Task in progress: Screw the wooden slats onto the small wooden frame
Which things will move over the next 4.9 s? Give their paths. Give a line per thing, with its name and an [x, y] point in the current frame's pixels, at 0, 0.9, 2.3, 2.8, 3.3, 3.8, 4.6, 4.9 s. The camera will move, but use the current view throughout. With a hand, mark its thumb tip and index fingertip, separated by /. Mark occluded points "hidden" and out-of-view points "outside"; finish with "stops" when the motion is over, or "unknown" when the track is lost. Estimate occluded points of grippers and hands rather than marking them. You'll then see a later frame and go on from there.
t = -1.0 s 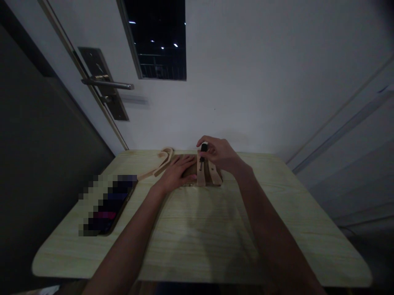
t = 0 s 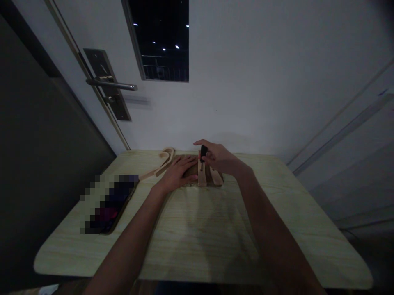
right hand: [205, 159]/[194, 149] [199, 149]/[195, 144] [202, 150]/[193, 149] [194, 150]/[205, 151] [204, 152]/[197, 147] [198, 152]/[202, 151] stops

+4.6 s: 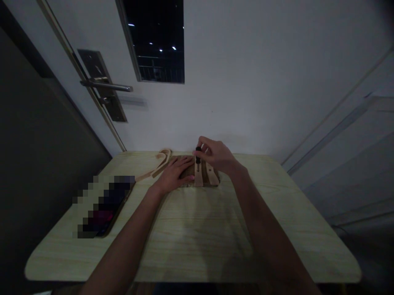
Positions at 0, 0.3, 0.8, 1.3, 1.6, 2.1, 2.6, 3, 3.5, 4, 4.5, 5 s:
right hand: [194, 153]/[199, 152] [193, 151]/[198, 151] [200, 154]/[188, 152] [192, 152]/[201, 154] [197, 154]/[195, 153] [196, 155]/[200, 152] [198, 154]/[192, 142] [202, 155]/[193, 150] [196, 153]/[200, 151] [200, 154]/[193, 149] [198, 155]/[198, 151] [199, 154]/[196, 151]

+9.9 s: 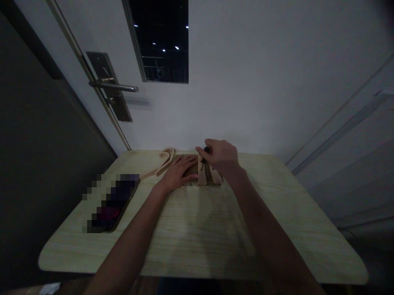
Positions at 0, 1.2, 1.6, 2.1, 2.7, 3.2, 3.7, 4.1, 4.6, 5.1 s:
right hand: [197, 148]/[207, 150] [204, 147]/[209, 152] [205, 150]/[205, 150] [201, 149]/[206, 153] [205, 151]/[205, 152] [201, 148]/[209, 150] [206, 150]/[199, 150] [198, 153]/[204, 157] [199, 147]/[206, 151] [200, 149]/[199, 151]

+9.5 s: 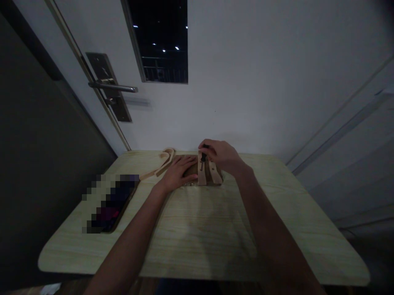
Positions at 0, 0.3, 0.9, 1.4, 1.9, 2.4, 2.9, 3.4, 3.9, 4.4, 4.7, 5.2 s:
right hand: [201, 149]/[200, 152] [197, 147]/[205, 152] [200, 152]/[204, 155] [197, 150]/[201, 148] [205, 150]/[200, 146] [199, 148]/[206, 153] [203, 149]/[207, 158] [198, 147]/[207, 156] [197, 152]/[204, 156] [201, 153]/[209, 156] [199, 148]/[207, 155] [203, 153]/[202, 151]

